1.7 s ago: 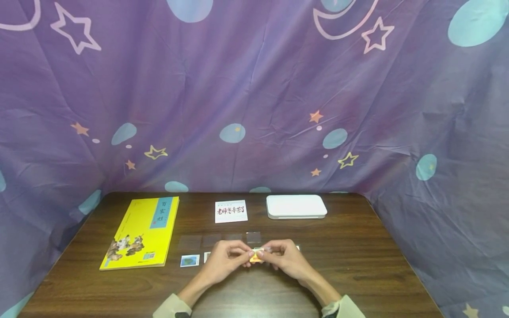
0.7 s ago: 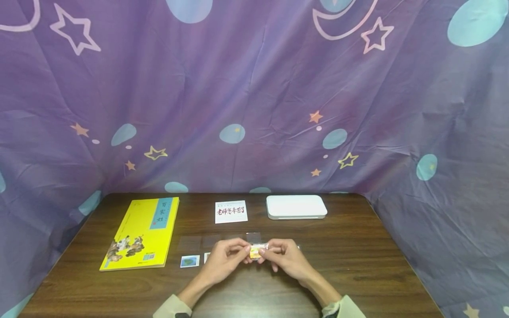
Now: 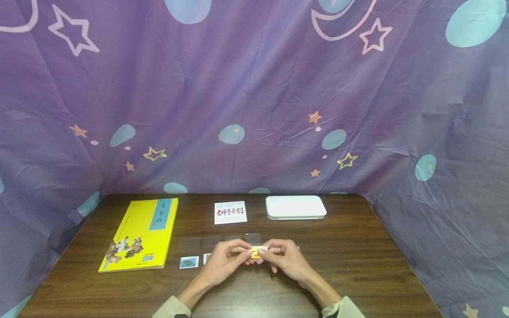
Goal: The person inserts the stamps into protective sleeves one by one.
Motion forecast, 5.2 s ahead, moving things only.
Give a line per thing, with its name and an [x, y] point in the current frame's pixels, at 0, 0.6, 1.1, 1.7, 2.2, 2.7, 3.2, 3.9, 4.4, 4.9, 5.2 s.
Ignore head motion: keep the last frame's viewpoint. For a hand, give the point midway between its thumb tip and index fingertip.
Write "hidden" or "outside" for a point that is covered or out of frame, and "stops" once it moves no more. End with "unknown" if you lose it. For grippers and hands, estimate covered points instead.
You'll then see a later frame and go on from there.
orange stamp in clear sleeve: [258, 253] [258, 254] [258, 253] [263, 250] [271, 251] stops
right hand: [267, 250] [266, 252] [266, 250] [270, 242] [276, 243] [275, 249] [277, 248] [269, 239] [261, 234] stops

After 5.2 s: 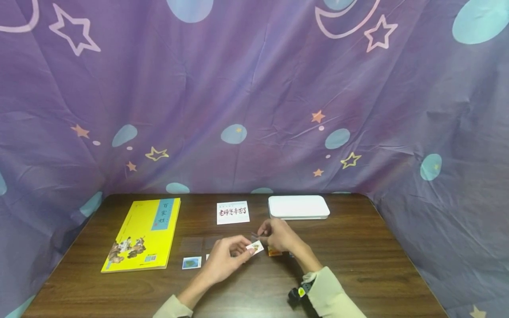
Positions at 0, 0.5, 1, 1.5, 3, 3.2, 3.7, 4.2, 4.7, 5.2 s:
white stamp with orange-brown picture: [254, 248] [252, 245] [242, 244] [242, 249] [243, 251] [243, 252] [243, 253] [244, 254] stops
clear protective sleeve: [258, 238] [259, 239] [260, 244] [259, 256] stops
left hand: [262, 247] [259, 243] [249, 242] [249, 248] [250, 250] unknown
right hand: [267, 236] [268, 235] [266, 237] [266, 248] [265, 252] stops

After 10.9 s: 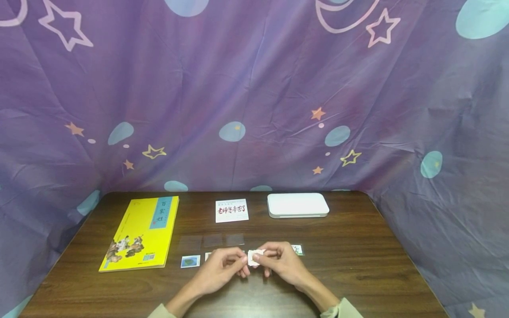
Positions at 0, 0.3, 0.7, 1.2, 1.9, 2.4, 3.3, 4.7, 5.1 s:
teal picture stamp: hidden hidden hidden hidden hidden [239, 258] [236, 255] [235, 250] [235, 245]
left hand: [257, 261] [257, 261] [258, 261] [256, 255] [259, 242] [255, 245] [243, 251] [244, 249] [243, 246]
right hand: [261, 254] [261, 255] [260, 256] [263, 249] [265, 243] [267, 244] [266, 246] [257, 237] [246, 233]

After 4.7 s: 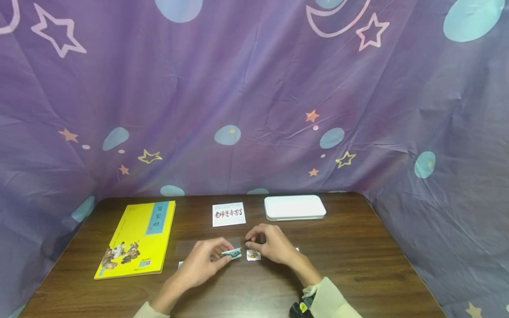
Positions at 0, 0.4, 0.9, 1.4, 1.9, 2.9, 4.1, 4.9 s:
clear protective sleeve: [234, 242] [232, 240] [232, 239] [247, 234] [253, 249] [254, 259] stops
right hand: [254, 240] [244, 236] [244, 238] [254, 227] [262, 245] [264, 258] stops

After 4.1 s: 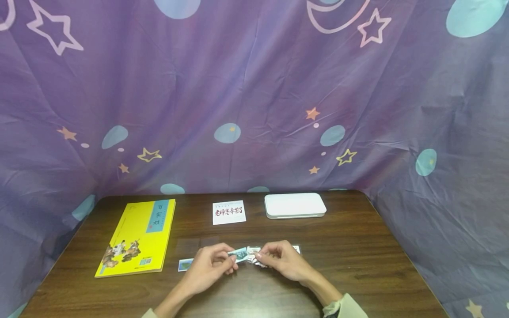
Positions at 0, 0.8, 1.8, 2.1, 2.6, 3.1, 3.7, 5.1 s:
teal picture stamp: [238, 254] [237, 255] [239, 255] [240, 257] [241, 260] [241, 261] stops
left hand: [246, 255] [245, 255] [247, 256] [247, 257] [248, 261] [248, 261] [250, 264] [252, 265]

